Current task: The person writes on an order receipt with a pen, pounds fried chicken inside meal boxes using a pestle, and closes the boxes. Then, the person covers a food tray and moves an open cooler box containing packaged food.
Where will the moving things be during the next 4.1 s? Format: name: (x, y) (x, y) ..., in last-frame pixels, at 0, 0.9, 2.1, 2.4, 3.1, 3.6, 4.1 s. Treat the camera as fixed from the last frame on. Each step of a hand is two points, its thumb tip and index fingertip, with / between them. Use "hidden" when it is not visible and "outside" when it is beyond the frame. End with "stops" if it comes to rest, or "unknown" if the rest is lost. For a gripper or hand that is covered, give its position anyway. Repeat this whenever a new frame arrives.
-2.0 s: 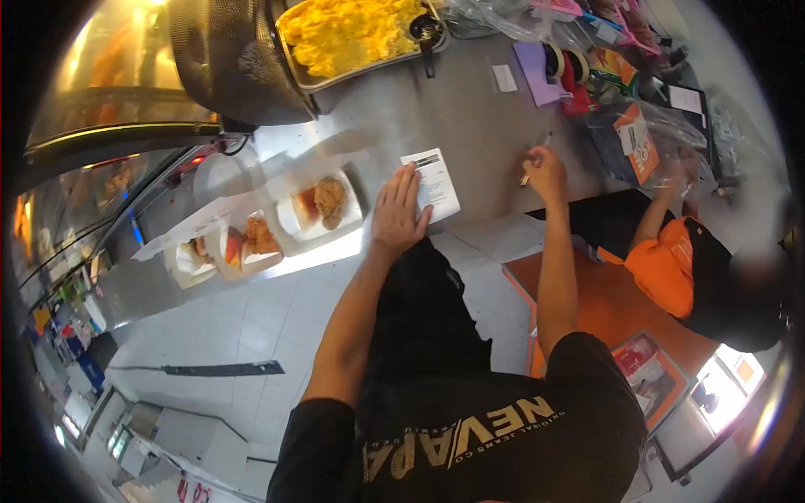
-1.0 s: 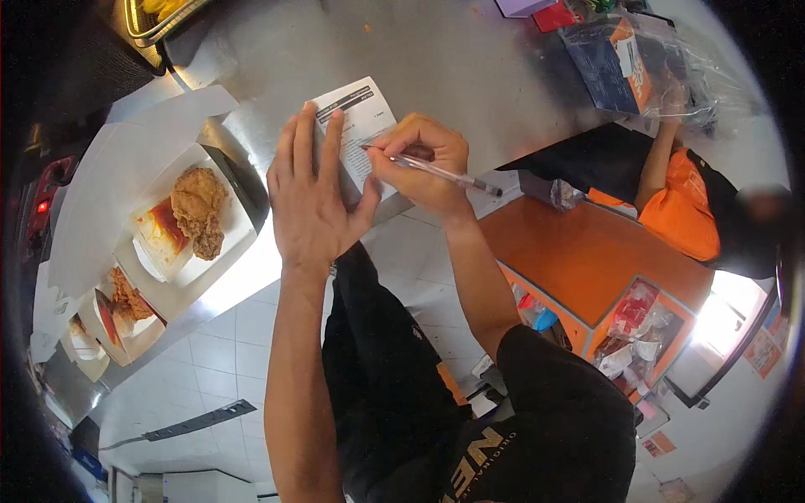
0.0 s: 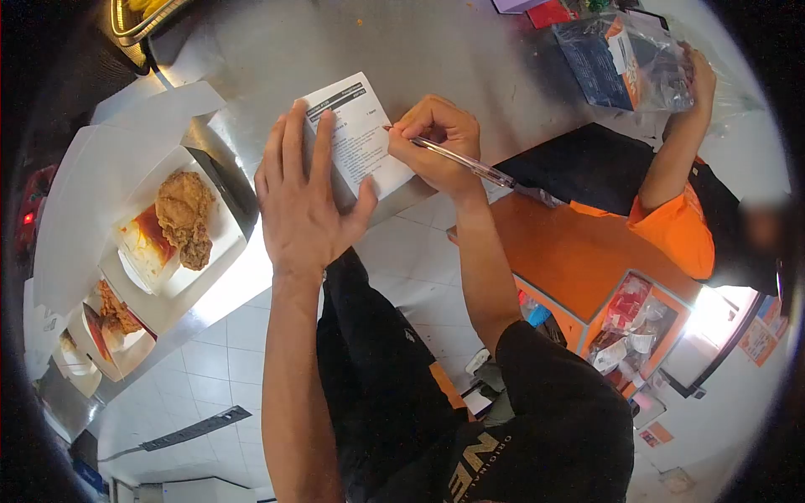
clear ballpoint pen: (449, 155) (450, 166) (424, 190) (416, 196) (439, 193) stops
right hand: (393, 134)/(410, 136) (392, 146)/(410, 153) (369, 169)/(383, 169) (365, 171)/(379, 175) (384, 169)/(401, 174) (380, 170)/(396, 174) (383, 164)/(400, 169)

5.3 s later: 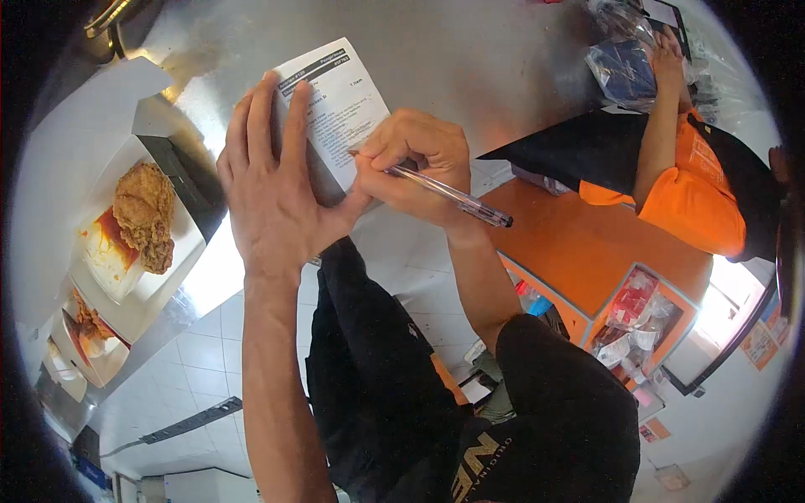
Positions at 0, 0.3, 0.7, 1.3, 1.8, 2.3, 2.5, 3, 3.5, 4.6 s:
clear ballpoint pen: (433, 186) (428, 188) (430, 192) (431, 194) (455, 181) (448, 185) (435, 193) (435, 186) (463, 176) (467, 179)
right hand: (363, 164)/(382, 167) (358, 164)/(379, 168) (360, 167)/(382, 171) (359, 175)/(378, 173) (382, 163)/(401, 161) (375, 172)/(395, 169) (365, 182)/(384, 179) (365, 180)/(379, 174) (394, 158)/(411, 157) (401, 155)/(421, 157)

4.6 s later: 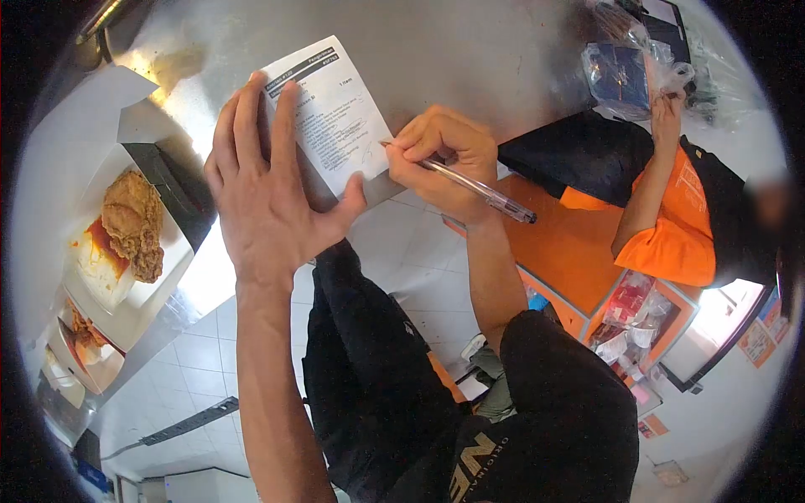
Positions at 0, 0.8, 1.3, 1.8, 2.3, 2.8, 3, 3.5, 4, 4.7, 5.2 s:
clear ballpoint pen: (460, 180) (346, 101) stops
dark stone pestle: hidden hidden hidden hidden hidden hidden hidden hidden hidden outside (250, 496)
left hand: (344, 178)/(295, 84) (349, 179)/(248, 96) (358, 334)/(270, 243) (183, 459)/(188, 456) (185, 474)/(189, 469) (172, 470)/(178, 465) (155, 476)/(159, 470) (152, 467)/(157, 464) (129, 459)/(132, 456) (128, 441)/(124, 429) (152, 451)/(145, 422)
right hand: (391, 156)/(412, 158) (341, 138)/(397, 113) (199, 378)/(258, 301) outside/(115, 484) unknown

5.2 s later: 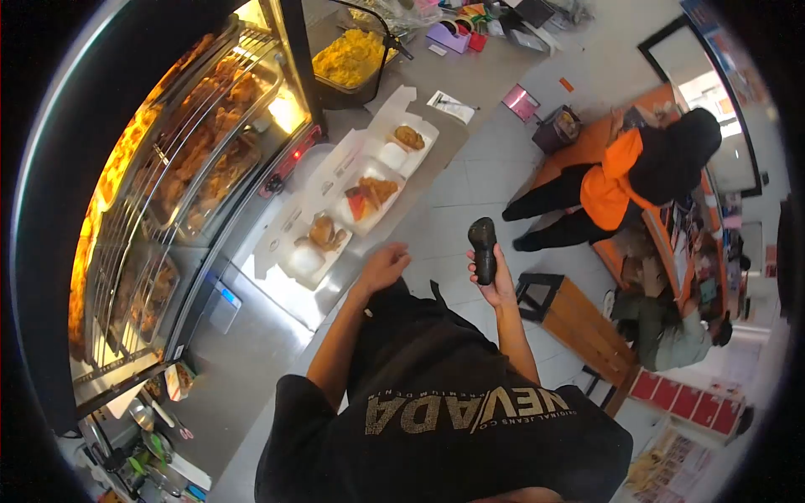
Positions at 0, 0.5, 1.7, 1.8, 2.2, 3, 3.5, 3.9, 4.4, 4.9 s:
dark stone pestle: (483, 248) (448, 135) (441, 121) (437, 115) (417, 105) (409, 114) (406, 130) (409, 127) (405, 131) (438, 140)
left hand: (407, 258)/(402, 247) (438, 168)/(423, 159) (441, 159)/(423, 154) (443, 160)/(423, 154) (445, 169)/(421, 159) (444, 171)/(421, 162) (445, 170)/(422, 164) (446, 168)/(422, 164) (448, 168)/(421, 161) (399, 268)/(383, 271)
right hand: (498, 244)/(478, 245) (447, 138)/(458, 138) (442, 124)/(448, 121) (441, 119)/(446, 114) (421, 114)/(430, 99) (410, 122)/(419, 106) (407, 133)/(415, 116) (411, 132)/(416, 114) (406, 135)/(412, 118) (426, 129)/(436, 136)

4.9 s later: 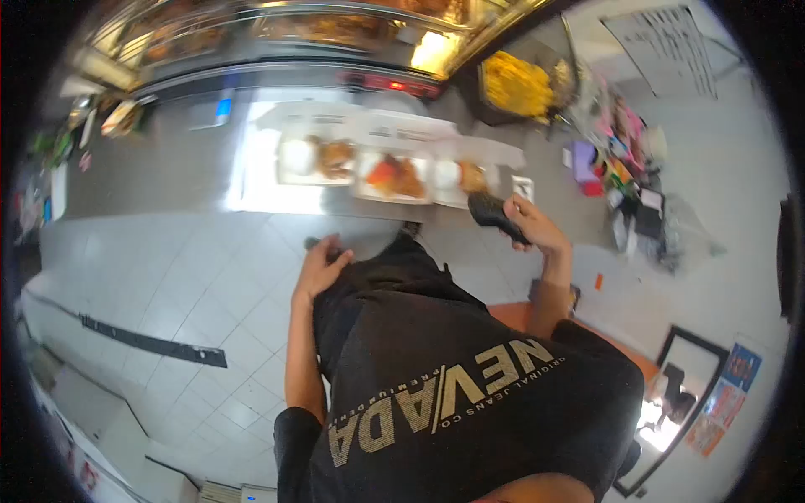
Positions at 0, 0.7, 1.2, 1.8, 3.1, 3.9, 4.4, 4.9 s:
dark stone pestle: (497, 216) (86, 144) hidden hidden hidden hidden hidden hidden
red and white meal box with fried chicken and rice: (460, 179) (460, 179) (460, 179) (460, 179) (456, 180) (468, 199) (489, 202) (484, 199)
left hand: (352, 253)/(339, 238) (224, 333)/(230, 338) (143, 332)/(149, 327) (122, 226)/(150, 212) (428, 208)/(416, 216) (458, 209)/(442, 204) (468, 179)/(455, 172) (472, 192)/(462, 171)
right hand: (502, 200)/(498, 211) (83, 125)/(89, 143) (86, 168)/(86, 183) (120, 282)/(119, 249) (494, 195)/(496, 189) (504, 204)/(503, 198) (525, 175)/(536, 161) (513, 193)/(506, 170)

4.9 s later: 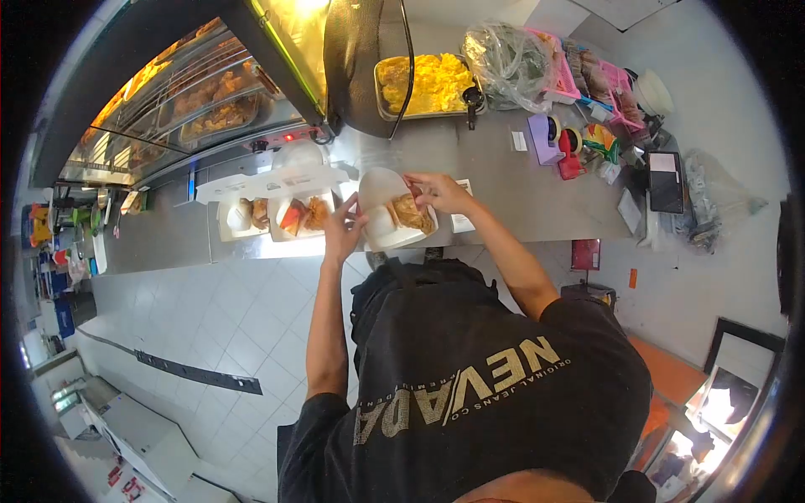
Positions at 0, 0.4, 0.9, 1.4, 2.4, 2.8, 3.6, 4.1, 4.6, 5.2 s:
red and white meal box with fried chicken and rice: (398, 215) (397, 214) (398, 220) (400, 219) (400, 219) (403, 219) (404, 220) (434, 215) (435, 208) (436, 202)
left hand: (368, 213)/(356, 194) (362, 193)/(354, 196) (374, 250)/(367, 233) (367, 237)/(361, 225) (373, 231)/(360, 226) (393, 240)/(362, 213) (389, 249)/(387, 202) (408, 251)/(413, 212) (412, 246)/(413, 207) (419, 239)/(417, 205)
right hand: (416, 201)/(405, 179) (409, 182)/(415, 175) (435, 225)/(425, 206) (434, 213)/(428, 195) (423, 220)/(425, 198) (420, 230)/(426, 199) (433, 236)/(398, 209) (456, 213)/(451, 191) (556, 141)/(551, 146) (515, 189)/(511, 182)

